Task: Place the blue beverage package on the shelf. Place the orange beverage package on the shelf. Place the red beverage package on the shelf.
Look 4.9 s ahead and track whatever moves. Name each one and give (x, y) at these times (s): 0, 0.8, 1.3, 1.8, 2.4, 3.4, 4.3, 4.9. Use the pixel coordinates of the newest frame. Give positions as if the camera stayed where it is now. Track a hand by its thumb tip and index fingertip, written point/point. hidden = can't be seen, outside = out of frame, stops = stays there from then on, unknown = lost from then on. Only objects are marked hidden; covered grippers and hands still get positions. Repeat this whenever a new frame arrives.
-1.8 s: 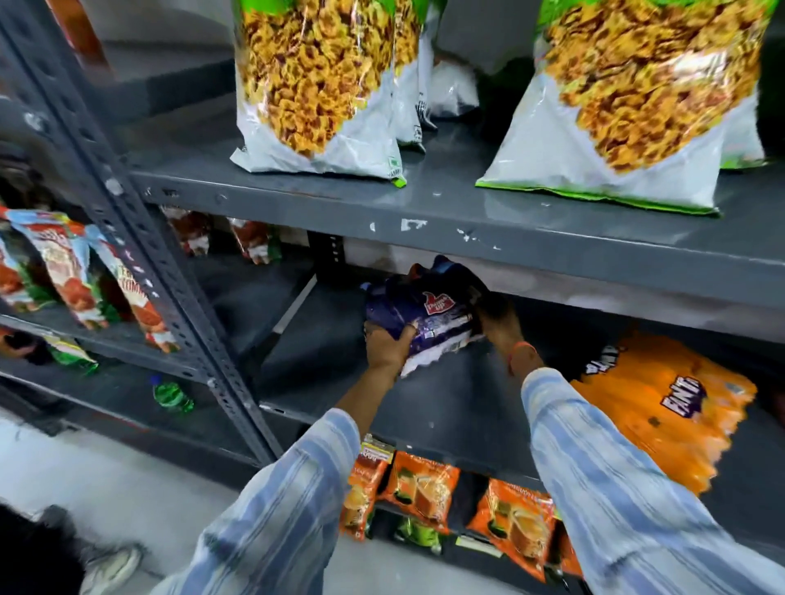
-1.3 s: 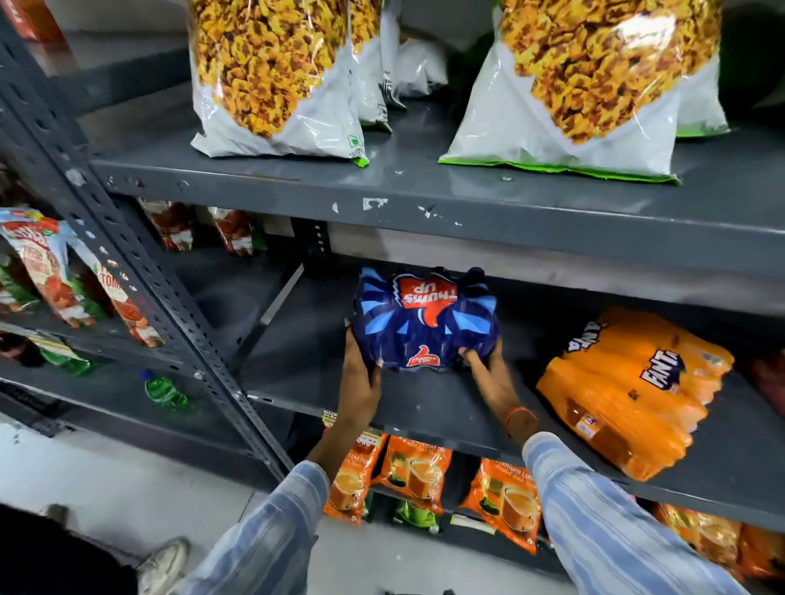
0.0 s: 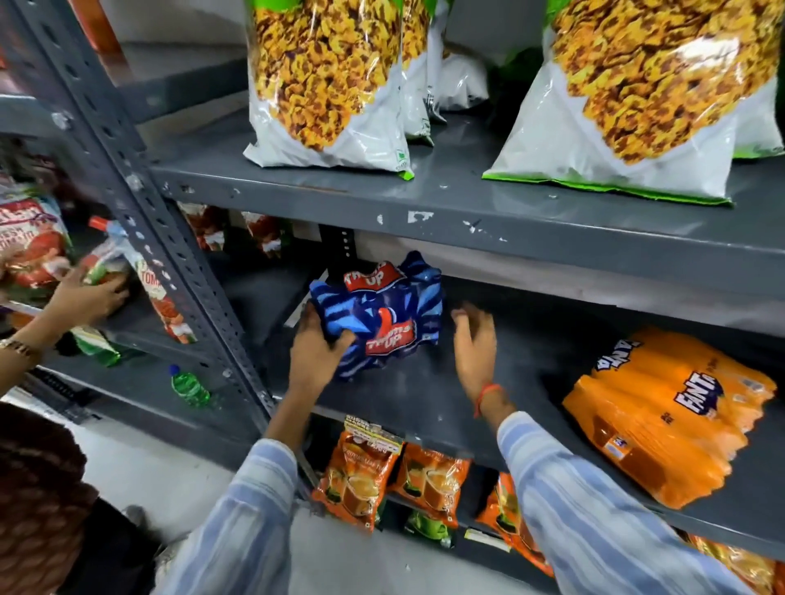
blue Thums Up bottle pack: (378, 315) (356, 349) (330, 343) stops
orange Fanta bottle pack: (672, 411) (672, 411) (672, 411) (665, 409) (666, 395) (660, 392) (625, 421) (632, 422)
left hand: (351, 332)/(321, 306) (291, 349)/(283, 331) (464, 374)/(412, 328) (690, 412)/(612, 408) (681, 447)/(610, 394) (659, 404)/(563, 347) (593, 409)/(543, 370) outside
right hand: (456, 313)/(452, 310) (416, 346)/(426, 331) (501, 331)/(513, 312) (738, 385)/(754, 399) (777, 415)/(746, 407) (743, 437)/(702, 428) (742, 385)/(670, 381) outside

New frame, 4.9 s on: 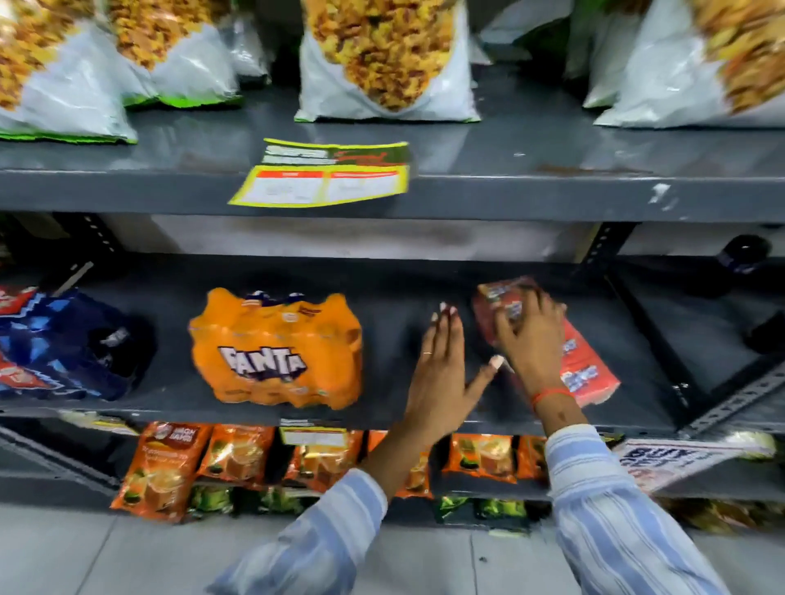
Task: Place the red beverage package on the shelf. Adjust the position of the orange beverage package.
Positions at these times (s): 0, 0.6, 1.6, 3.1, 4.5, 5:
red juice carton pack: (548, 343) (513, 339) (517, 348) (566, 375) (529, 371) (548, 375)
left hand: (509, 357)/(461, 322) (585, 367)/(550, 316) (588, 354)/(518, 324) (549, 387)/(509, 333) (482, 398)/(467, 367) (418, 375)/(374, 334)
right hand: (516, 312)/(530, 305) (584, 355)/(565, 380) (652, 359)/(630, 367) (685, 381)/(677, 366) (628, 386)/(643, 378) (479, 385)/(502, 360)

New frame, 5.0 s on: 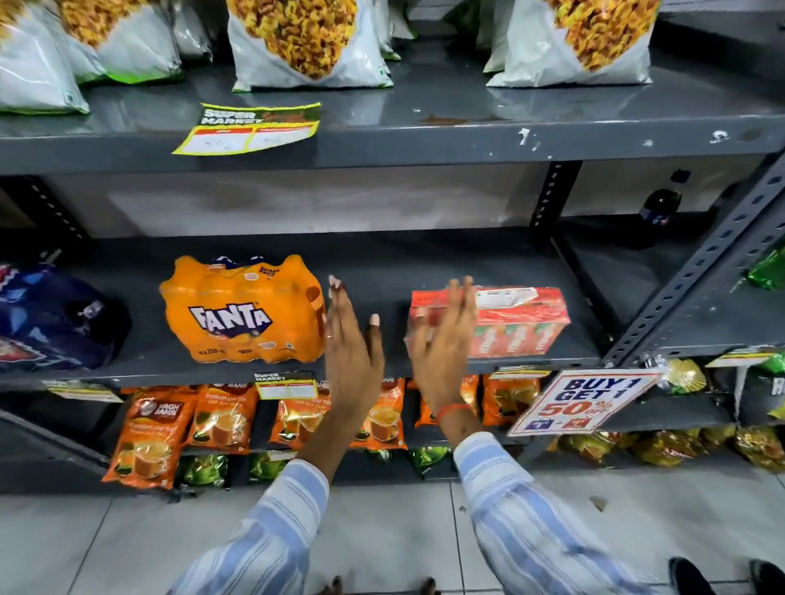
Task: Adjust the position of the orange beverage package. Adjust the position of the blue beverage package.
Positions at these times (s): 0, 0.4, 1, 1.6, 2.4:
blue Thums Up bottle pack: (55, 319) (55, 319) (55, 319) (55, 319) (150, 324)
orange Fanta bottle pack: (243, 310) (247, 308) (271, 311) (279, 312) (279, 312)
left hand: (367, 315)/(327, 282) (203, 303)/(166, 301) (229, 314)/(191, 309) (45, 292)/outside outside
right hand: (422, 322)/(445, 304) (277, 305)/(311, 280) (297, 298)/(336, 282) (90, 287)/(120, 256) (78, 297)/(127, 290)

